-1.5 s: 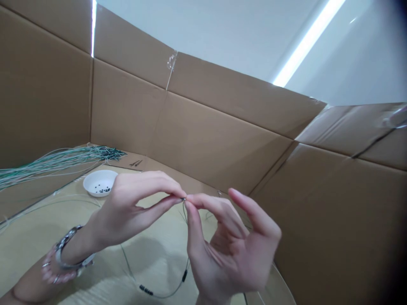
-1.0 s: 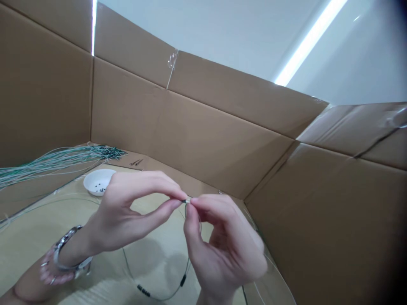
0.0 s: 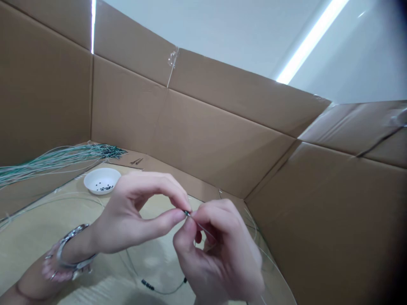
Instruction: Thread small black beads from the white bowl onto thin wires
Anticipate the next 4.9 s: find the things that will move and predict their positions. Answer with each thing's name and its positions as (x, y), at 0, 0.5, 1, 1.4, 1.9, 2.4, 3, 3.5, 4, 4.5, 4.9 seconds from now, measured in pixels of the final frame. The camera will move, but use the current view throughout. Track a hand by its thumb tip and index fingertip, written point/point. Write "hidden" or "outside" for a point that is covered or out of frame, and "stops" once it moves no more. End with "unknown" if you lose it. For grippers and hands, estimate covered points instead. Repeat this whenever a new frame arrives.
thin green wire with beads: (148, 285) (151, 284) (147, 290) (151, 284) (150, 283) (160, 268) (151, 268) (173, 243) (192, 252) (201, 269) (189, 300)
small black bead: (186, 213) (185, 210) (186, 195) (179, 199) (179, 201) (190, 202) hidden hidden hidden hidden hidden
small black bead: hidden hidden hidden hidden hidden hidden hidden hidden hidden (204, 178) (206, 200)
left hand: (184, 211)/(190, 214) (180, 208)/(188, 213) (180, 195)/(187, 197) (173, 196)/(178, 202) (172, 196)/(176, 207) (127, 147)/(130, 156) (182, 171)/(180, 177) unknown
right hand: (193, 208)/(189, 221) (190, 209)/(184, 221) (191, 202)/(187, 204) (191, 204)/(182, 210) (181, 203)/(178, 206) (192, 204)/(192, 212) (187, 176)/(183, 175) (199, 173)/(197, 177) (211, 182)/(209, 187) (221, 188)/(221, 194) (213, 204)/(217, 208)

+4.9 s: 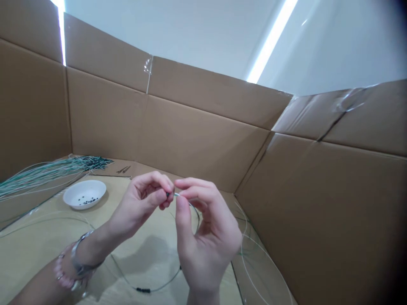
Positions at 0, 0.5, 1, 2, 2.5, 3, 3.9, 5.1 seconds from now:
thin green wire with beads: (143, 290) (135, 280) (133, 281) (126, 279) (130, 277) (128, 280) (123, 286) (123, 287)
small black bead: (169, 195) (162, 196) (162, 197) (153, 197) (157, 201) (160, 203) (157, 197) (161, 197)
left hand: (172, 190)/(171, 192) (163, 190)/(164, 194) (162, 194)/(162, 194) (157, 193)/(158, 194) (160, 196)/(161, 199) (161, 200)/(161, 199) (158, 194)/(160, 194) (159, 194)/(161, 196)
right hand: (177, 198)/(176, 200) (167, 204)/(165, 200) (167, 204)/(165, 201) (167, 205)/(162, 203) (166, 206)/(160, 205) (165, 205)/(158, 205) (163, 204)/(157, 202) (165, 204)/(158, 201)

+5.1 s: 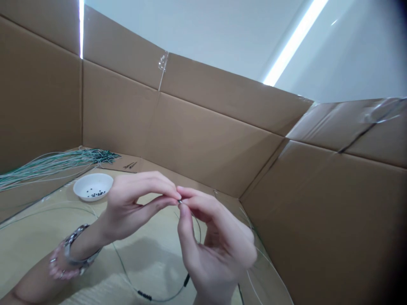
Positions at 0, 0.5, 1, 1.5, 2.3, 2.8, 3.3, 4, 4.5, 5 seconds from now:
thin green wire with beads: (144, 296) (148, 292) (148, 293) (147, 289) (166, 249) (181, 256) (180, 262) (165, 286) stops
small black bead: hidden hidden hidden hidden hidden hidden (190, 172) (190, 198) stops
left hand: (176, 198)/(180, 200) (170, 200)/(173, 203) (170, 193)/(171, 199) (165, 177)/(166, 183) unknown
right hand: (183, 209)/(179, 207) (179, 208)/(177, 216) (175, 203)/(175, 210) (181, 203)/(179, 206) (197, 171)/(195, 180) (206, 177)/(202, 184) (211, 183)/(208, 187) (194, 203)/(193, 206) stops

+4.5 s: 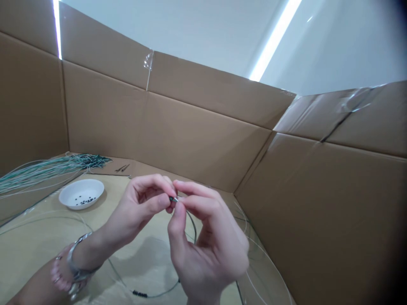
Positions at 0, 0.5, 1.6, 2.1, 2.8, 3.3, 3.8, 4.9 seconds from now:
thin green wire with beads: (140, 294) (138, 295) (137, 291) (138, 281) (138, 287) (140, 274) (132, 266) outside
small black bead: (171, 199) (172, 200) (175, 204) (170, 194) (164, 189) hidden hidden hidden
left hand: (174, 195)/(173, 198) (175, 198)/(172, 198) (173, 201)/(178, 203) (165, 192)/(172, 194) (156, 184)/(160, 189) (116, 154)/(129, 146) (118, 268)/(127, 237) outside
right hand: (178, 202)/(173, 207) (179, 202)/(171, 208) (183, 205)/(170, 213) (177, 196)/(171, 203) (168, 192)/(163, 191) (169, 223)/(165, 229) (182, 200)/(180, 200) outside

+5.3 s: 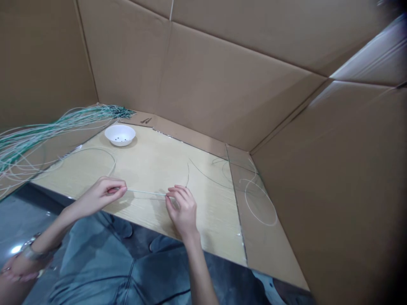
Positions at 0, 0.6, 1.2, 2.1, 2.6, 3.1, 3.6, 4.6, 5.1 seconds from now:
thin green wire with beads: (146, 193) (159, 200) (156, 199) (155, 195) (153, 197) (149, 199) (149, 199) (149, 202) (150, 193)
left hand: (128, 188)/(114, 198) (157, 199)/(152, 205) (158, 199)/(151, 210) (147, 189)/(142, 198) (146, 193)/(142, 201) (149, 197)/(143, 205) (150, 198)/(143, 207) (147, 198)/(137, 206) (140, 192)/(134, 201)
right hand: (168, 196)/(164, 198) (158, 199)/(160, 201) (158, 203)/(156, 204) (166, 200)/(165, 200) (162, 200)/(164, 199) (148, 202)/(149, 200) (150, 201)/(149, 200) (154, 204)/(153, 205) (184, 209)/(179, 204)

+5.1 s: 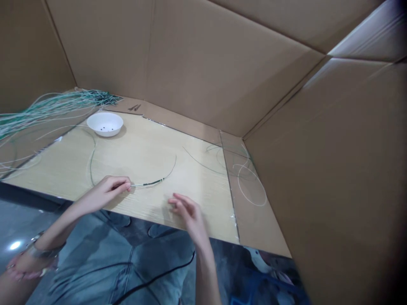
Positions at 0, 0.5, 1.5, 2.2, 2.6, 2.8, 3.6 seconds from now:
thin green wire with beads: (143, 185) (145, 192) (152, 192) (151, 191) (151, 193) (147, 195) (149, 191)
left hand: (133, 184)/(127, 194) (133, 191)/(125, 202) (167, 180)/(165, 191) (167, 179)/(163, 190) (167, 180)/(167, 187) (168, 182)/(168, 190) (167, 187)/(159, 201)
right hand: (179, 198)/(175, 193) (171, 174)/(166, 174) (168, 177)/(168, 178) (168, 181)/(165, 179) (164, 181)/(159, 185) (161, 184)/(162, 183) (163, 186)/(161, 185)

